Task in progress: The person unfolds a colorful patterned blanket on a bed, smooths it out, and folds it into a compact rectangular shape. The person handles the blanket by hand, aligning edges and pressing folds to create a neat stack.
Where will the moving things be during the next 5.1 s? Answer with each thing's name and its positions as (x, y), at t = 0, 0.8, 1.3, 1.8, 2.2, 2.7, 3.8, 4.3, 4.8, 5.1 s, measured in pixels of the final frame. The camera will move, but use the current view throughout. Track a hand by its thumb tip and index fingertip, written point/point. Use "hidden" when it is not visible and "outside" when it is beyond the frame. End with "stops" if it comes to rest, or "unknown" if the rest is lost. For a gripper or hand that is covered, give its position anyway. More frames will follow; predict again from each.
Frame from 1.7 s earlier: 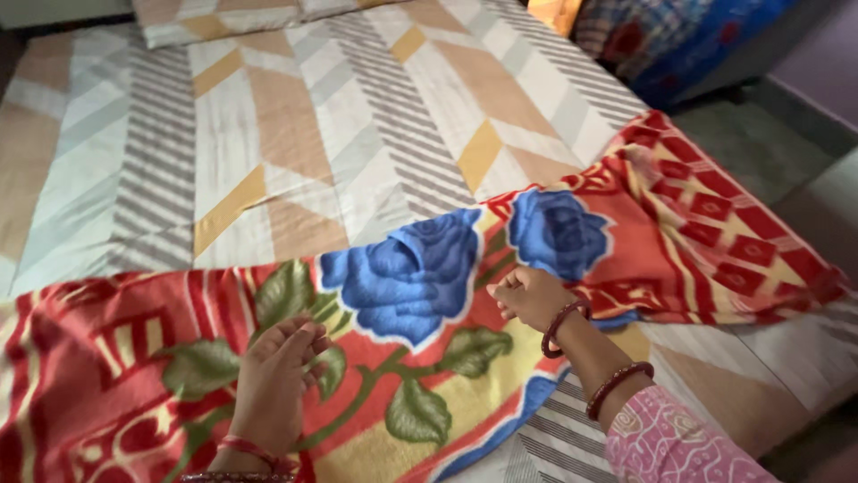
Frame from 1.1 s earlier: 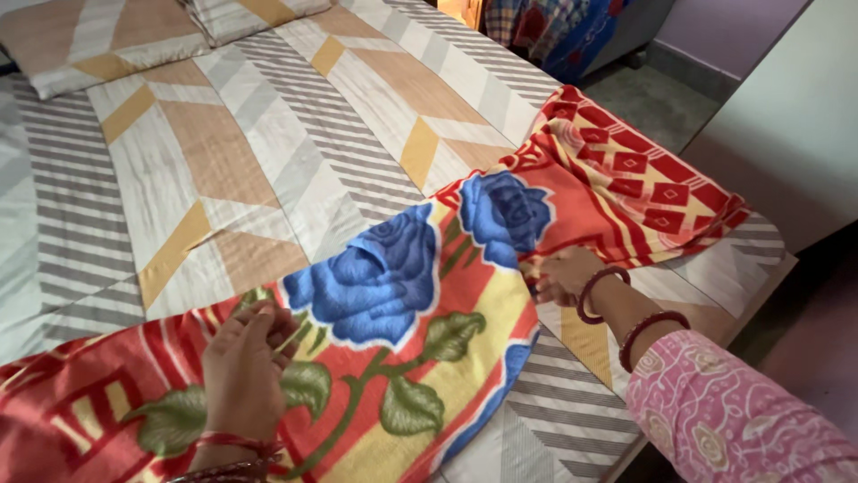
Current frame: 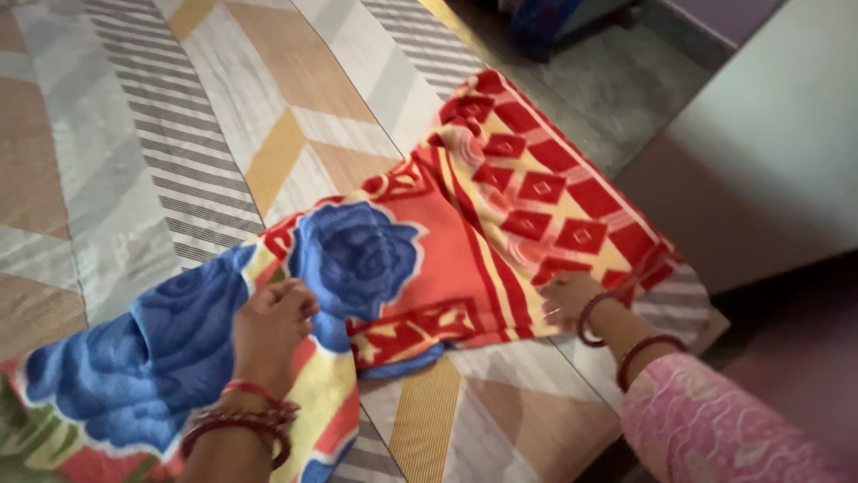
red floral blanket with blue roses: (134, 409) (330, 333) (302, 349) (354, 338) (353, 339) (319, 338) (280, 294) (299, 228) (276, 221) (257, 245)
left hand: (303, 288)/(308, 286) (484, 327)/(476, 328) (522, 349)/(480, 308) (505, 312)/(497, 302) (603, 360)/(588, 355) (544, 266)/(532, 253) (445, 273)/(433, 275) (426, 181)/(408, 169) (336, 145)/(338, 152) (358, 165)/(366, 166)
right hand: (548, 288)/(543, 293) (649, 273)/(690, 266) (668, 234)/(677, 235) (762, 123)/(761, 123) (705, 200)/(703, 202) (647, 206)/(643, 200) (486, 146)/(482, 146) (520, 76)/(521, 72) (517, 67)/(519, 65) (482, 129)/(475, 119)

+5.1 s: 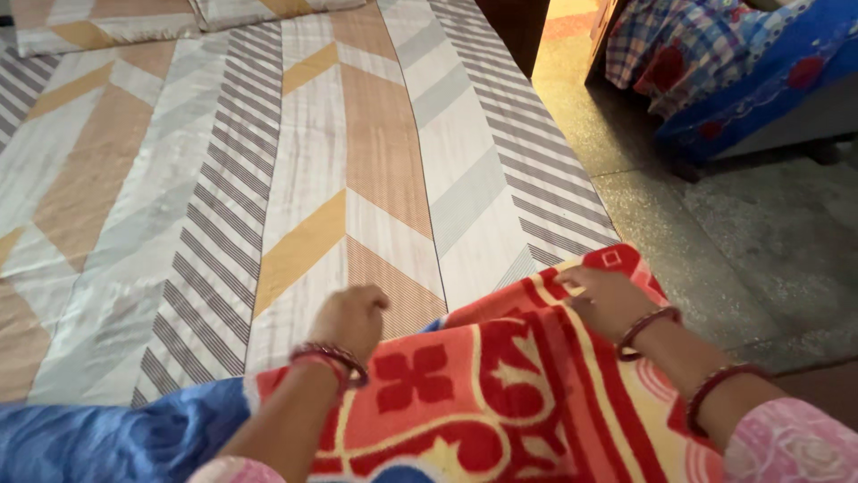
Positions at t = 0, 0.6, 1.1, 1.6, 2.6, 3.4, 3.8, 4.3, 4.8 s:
red floral blanket with blue roses: (107, 463) (139, 468) (119, 466) (178, 434) (438, 391) outside stops
left hand: (370, 303)/(384, 302) (424, 418)/(412, 419) (332, 320)/(328, 323) (386, 349)/(382, 328) (421, 295)/(411, 285) (505, 339)/(495, 304) (537, 481)/(514, 422) outside outside
right hand: (565, 296)/(560, 274) (463, 342)/(453, 323) (449, 261)/(457, 259) (533, 295)/(525, 285) (622, 270)/(610, 242) (667, 330)/(681, 298) outside/(746, 434) outside outside

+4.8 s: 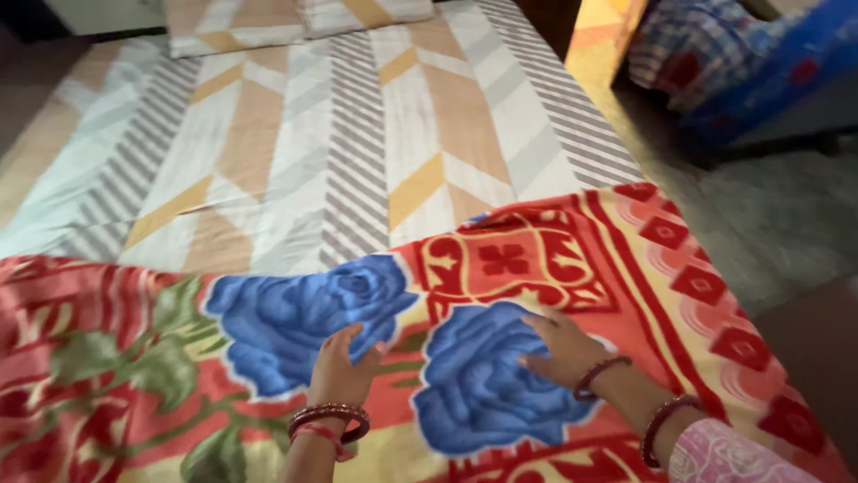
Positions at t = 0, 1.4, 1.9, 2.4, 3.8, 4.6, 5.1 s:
red floral blanket with blue roses: (295, 365) (295, 365) (295, 365) (295, 365) (269, 369) (303, 395) (295, 376)
left hand: (378, 347)/(358, 326) (209, 290)/(205, 281) (118, 351)/(124, 347) (1, 405)/(5, 400) (111, 295)/(122, 280) (155, 365)/(154, 359) (158, 318)/(160, 312)
right hand: (524, 361)/(529, 316) (353, 275)/(372, 241) (241, 339)/(264, 299) (204, 363)/(221, 326) (261, 287)/(267, 281) (310, 331)/(317, 305) (311, 279)/(320, 270)

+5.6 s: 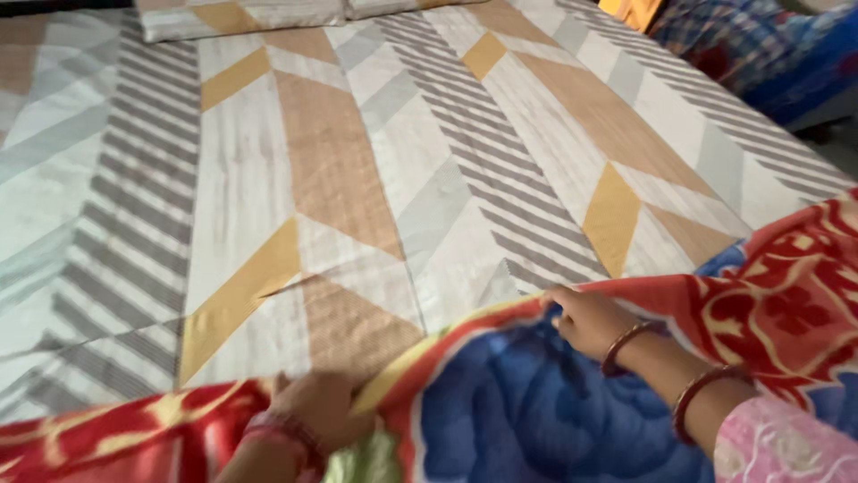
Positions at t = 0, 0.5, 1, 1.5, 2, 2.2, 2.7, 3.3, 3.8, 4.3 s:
red floral blanket with blue roses: (563, 449) (587, 440) (625, 454) (584, 430) (567, 424) (568, 434) (549, 419) outside outside outside
left hand: (370, 413)/(349, 398) (424, 420)/(424, 380) (423, 440)/(416, 428) (410, 357)/(401, 347) (402, 369)/(383, 325) (386, 385)/(386, 346) (220, 386)/(210, 375) outside outside outside
right hand: (557, 312)/(551, 294) (631, 300)/(624, 280) (686, 342)/(666, 326) (691, 254)/(690, 250) (597, 272)/(599, 271) (540, 292)/(540, 260) (509, 266)/(514, 262) outside outside outside

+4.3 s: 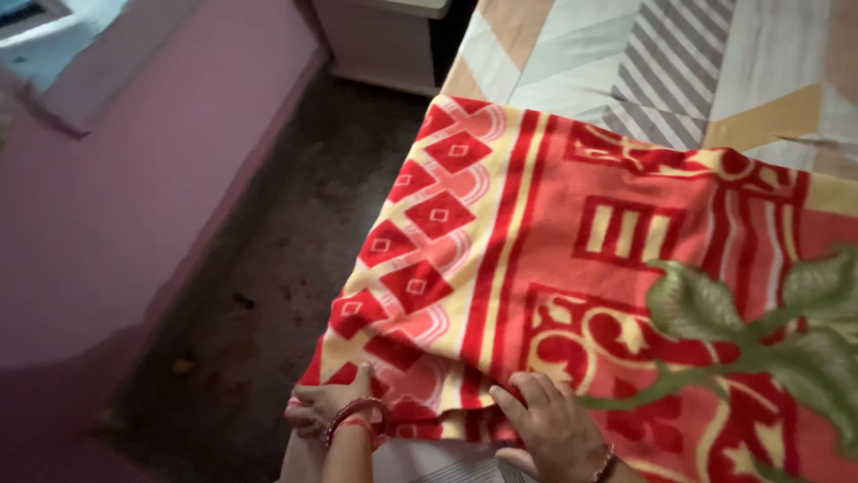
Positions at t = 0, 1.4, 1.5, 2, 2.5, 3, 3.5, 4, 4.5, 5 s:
red floral blanket with blue roses: (751, 335) (699, 333) outside stops
left hand: (370, 368)/(296, 387) (322, 385)/(301, 369) (347, 393)/(323, 372) (450, 351)/(389, 314) (547, 290)/(465, 222) (435, 192)/(398, 152) (293, 169)/(285, 145) (235, 164)/(233, 142) (200, 132)/(215, 113) (252, 121)/(270, 108)
right hand: (508, 456)/(498, 387) (488, 477)/(467, 463) (506, 453)/(491, 436) (724, 382)/(694, 350) outside outside/(855, 284) (583, 207)/(585, 187) (510, 168)/(511, 151) (367, 212)/(390, 201) (383, 304)/(422, 306)

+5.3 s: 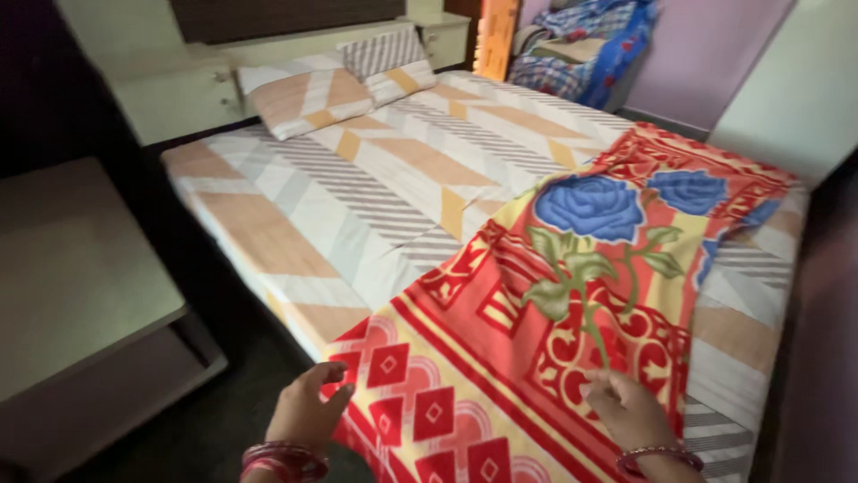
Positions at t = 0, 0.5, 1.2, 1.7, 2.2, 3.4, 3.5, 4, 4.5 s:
red floral blanket with blue roses: (610, 225) (610, 225) (610, 225) (598, 288) (568, 334) (567, 339) (560, 341) (569, 339) (556, 360)
left hand: (347, 388)/(340, 370) (370, 374)/(368, 356) (408, 341)/(389, 305) (405, 328)/(390, 311) (389, 322)/(380, 319) (354, 321)/(348, 316) (358, 327)/(352, 321) (375, 330)/(366, 320) (362, 317)/(360, 310)
right hand: (584, 388)/(589, 378) (582, 480)/(602, 474) outside/(623, 464) outside/(611, 471) outside outside outside outside outside

